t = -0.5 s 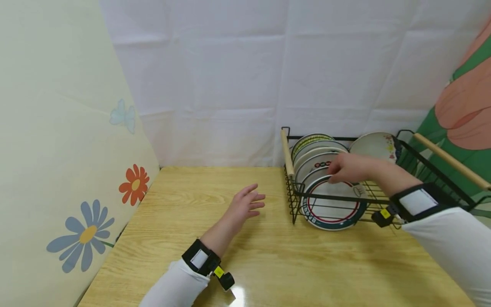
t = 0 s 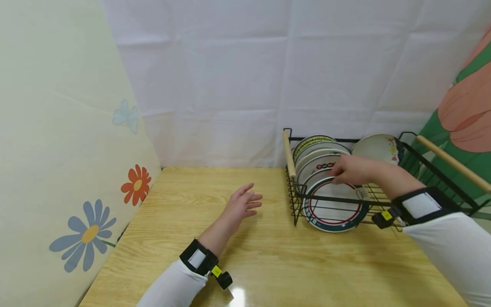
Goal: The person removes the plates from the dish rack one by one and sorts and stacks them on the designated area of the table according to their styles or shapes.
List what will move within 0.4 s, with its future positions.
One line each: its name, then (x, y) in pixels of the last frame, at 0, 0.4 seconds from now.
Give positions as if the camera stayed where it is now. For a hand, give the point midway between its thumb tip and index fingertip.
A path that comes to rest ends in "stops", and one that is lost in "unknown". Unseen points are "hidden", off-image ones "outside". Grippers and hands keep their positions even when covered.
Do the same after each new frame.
white plate with teal rim and red ring: (335, 205) (340, 195)
right hand: (342, 184) (349, 174)

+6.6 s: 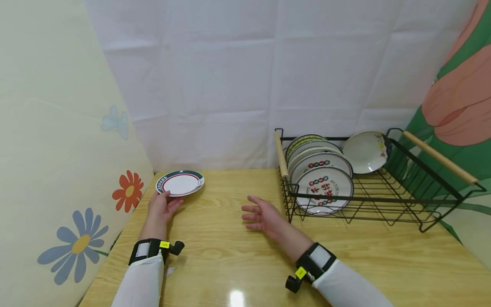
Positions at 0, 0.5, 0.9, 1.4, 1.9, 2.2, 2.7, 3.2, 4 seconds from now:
left hand: (174, 189) (178, 190) (177, 191) (173, 194) (170, 195) (166, 196) (156, 189) (169, 171) (233, 175)
right hand: (260, 198) (260, 199) (259, 199) (258, 201) (258, 202) (257, 203) (253, 202) (262, 174) (317, 154)

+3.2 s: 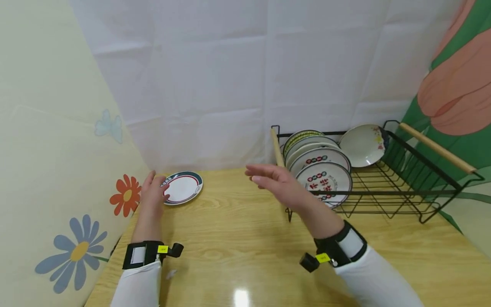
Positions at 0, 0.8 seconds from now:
left hand: (166, 173) (231, 175)
right hand: (259, 173) (314, 150)

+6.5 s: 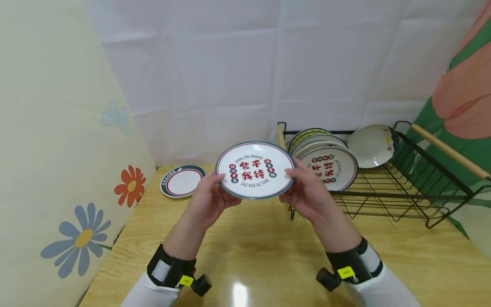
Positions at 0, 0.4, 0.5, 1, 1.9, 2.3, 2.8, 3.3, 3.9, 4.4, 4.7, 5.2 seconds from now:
white plate with red Chinese characters: (255, 171) (253, 171) (253, 171) (252, 171) (228, 158) (203, 154) (188, 160) (177, 172) (179, 180) stops
left hand: (238, 169) (235, 169) (235, 168) (234, 168) (215, 163) (195, 161) (185, 167) (175, 179) (176, 186) (176, 188) (174, 188) (175, 192)
right hand: (294, 161) (290, 163) (291, 163) (290, 163) (283, 167) (276, 173) (265, 186) (256, 198) (254, 202) (253, 204) (251, 206) (249, 209)

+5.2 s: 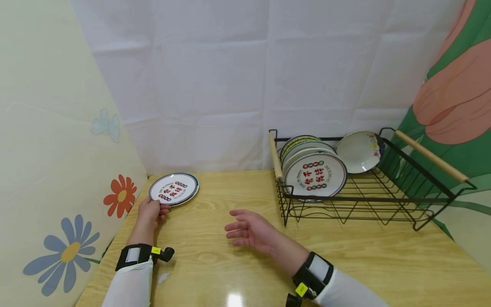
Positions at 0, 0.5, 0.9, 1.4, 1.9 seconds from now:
left hand: (167, 200) (170, 201) (157, 190) (168, 171) (196, 168)
right hand: (242, 215) (240, 217) (241, 217) (244, 197) (288, 139)

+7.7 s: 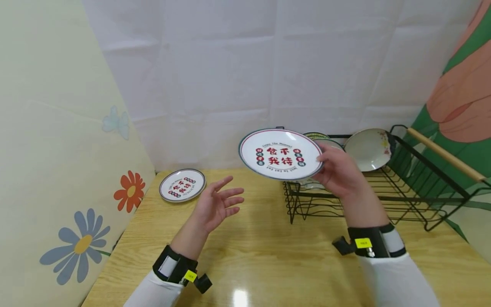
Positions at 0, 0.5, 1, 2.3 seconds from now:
larger white plate with red Chinese characters: (281, 154) (271, 169) (267, 177) (256, 175)
right hand: (320, 150) (314, 161) (309, 167) (304, 165)

